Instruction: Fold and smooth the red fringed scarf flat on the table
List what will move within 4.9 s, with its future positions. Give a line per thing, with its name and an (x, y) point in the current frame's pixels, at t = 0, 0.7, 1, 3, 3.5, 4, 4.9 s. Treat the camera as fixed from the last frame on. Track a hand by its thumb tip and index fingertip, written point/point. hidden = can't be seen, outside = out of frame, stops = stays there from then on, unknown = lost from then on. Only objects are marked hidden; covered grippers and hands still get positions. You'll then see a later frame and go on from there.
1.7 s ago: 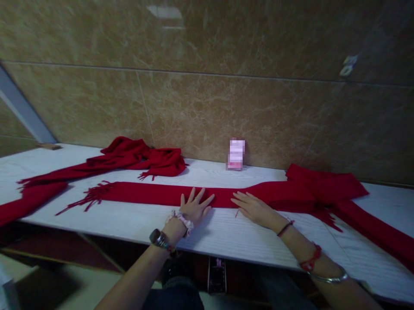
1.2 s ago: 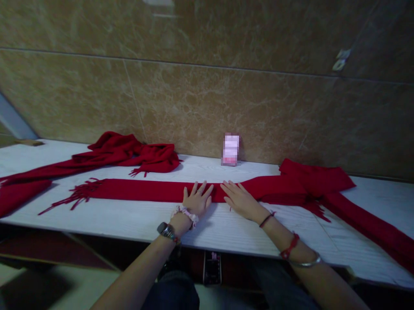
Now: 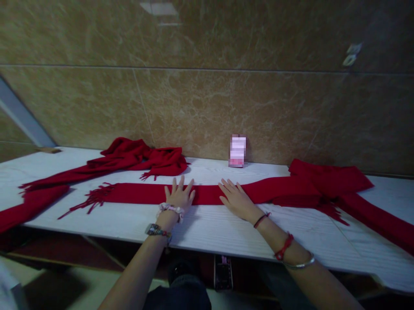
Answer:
red fringed scarf: (207, 195) (191, 195) (190, 195) (211, 194) (229, 172) (283, 186) (288, 186)
left hand: (193, 192)/(192, 182) (184, 199)/(189, 194) (179, 201)/(183, 202) unknown
right hand: (221, 198)/(218, 186) (198, 206)/(194, 201) (200, 203)/(196, 201) (222, 199)/(221, 201) (240, 174)/(237, 173) (317, 181)/(305, 173) (322, 185)/(308, 174)

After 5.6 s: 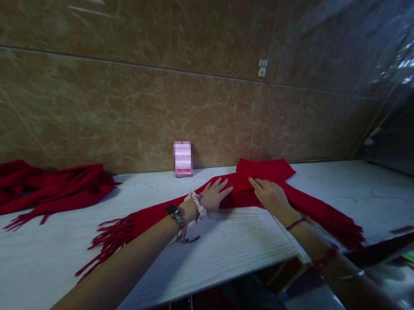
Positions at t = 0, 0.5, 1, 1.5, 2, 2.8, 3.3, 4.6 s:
red fringed scarf: (234, 193) (236, 193) (236, 194) (239, 192) (237, 196) (222, 193) (197, 200) (190, 203)
left hand: (217, 202)/(232, 189) (231, 190)/(234, 180) (230, 193)/(233, 183) (230, 194)/(237, 186) (231, 197)/(240, 191) (214, 212)/(212, 183) (166, 216)/(175, 201) (174, 189)/(178, 184)
right hand: (257, 191)/(249, 181) (241, 178)/(238, 171) (249, 182)/(243, 176) (249, 179)/(248, 175) (250, 186)/(249, 172) (234, 180)/(233, 169) (228, 197)/(222, 186) (183, 187)/(184, 175)

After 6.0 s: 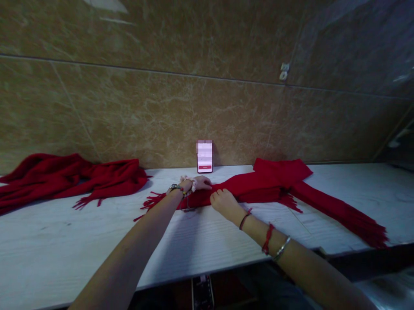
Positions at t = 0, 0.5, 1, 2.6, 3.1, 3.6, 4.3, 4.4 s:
red fringed scarf: (234, 187) (224, 168) (256, 186) (257, 186) (256, 187) (260, 189) stops
left hand: (194, 167)/(198, 167) (232, 153)/(232, 150) unknown
right hand: (215, 201)/(214, 199) (237, 168)/(226, 156) (279, 179)/(269, 169) (278, 178)/(269, 170) (273, 181)/(260, 176) (273, 185)/(262, 180) (264, 184)/(260, 173) (264, 182)/(261, 172)

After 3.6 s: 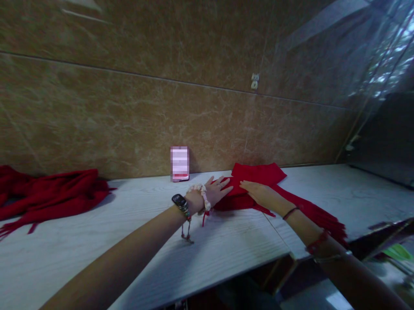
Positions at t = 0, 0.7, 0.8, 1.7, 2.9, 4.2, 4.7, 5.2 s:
red fringed scarf: (235, 196) (235, 195) (237, 196) (136, 209) (134, 209) (139, 222) (131, 225) (97, 243)
left hand: (214, 195)/(230, 188) (224, 205)/(231, 183) (230, 207)/(235, 181) (133, 222)/(146, 195) (132, 215)/(145, 195) (140, 226)/(155, 199) (115, 217)/(138, 204) (6, 259)/(47, 240)
right hand: (248, 191)/(238, 186) (239, 191)/(236, 179) (239, 189)/(237, 179) (171, 217)/(175, 194) (169, 219)/(174, 201) (180, 219)/(179, 203) (183, 222)/(181, 206) (211, 222)/(204, 206)

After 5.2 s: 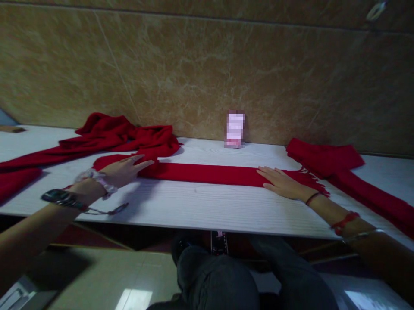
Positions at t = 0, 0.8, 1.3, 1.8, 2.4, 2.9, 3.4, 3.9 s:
red fringed scarf: (194, 173) (211, 174) stops
left hand: (138, 170)/(152, 166) (205, 168)/(207, 159) (204, 174)/(207, 166) (205, 174)/(207, 166) unknown
right hand: (262, 185)/(254, 172) (209, 180)/(208, 168) (272, 178)/(268, 168) (226, 171)/(227, 161) (278, 176)/(277, 168) (264, 194)/(257, 165) (306, 187)/(302, 170) (243, 177)/(242, 165)

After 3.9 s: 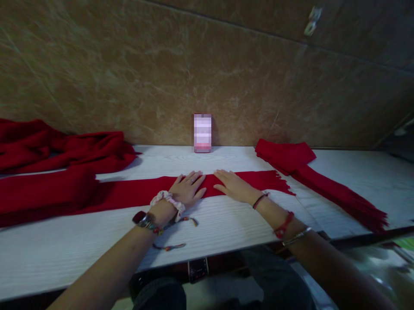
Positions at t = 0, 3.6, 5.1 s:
red fringed scarf: (158, 187) (165, 185) (196, 185)
left hand: (205, 188)/(206, 176) (55, 190)/(65, 180) (186, 198)/(192, 184)

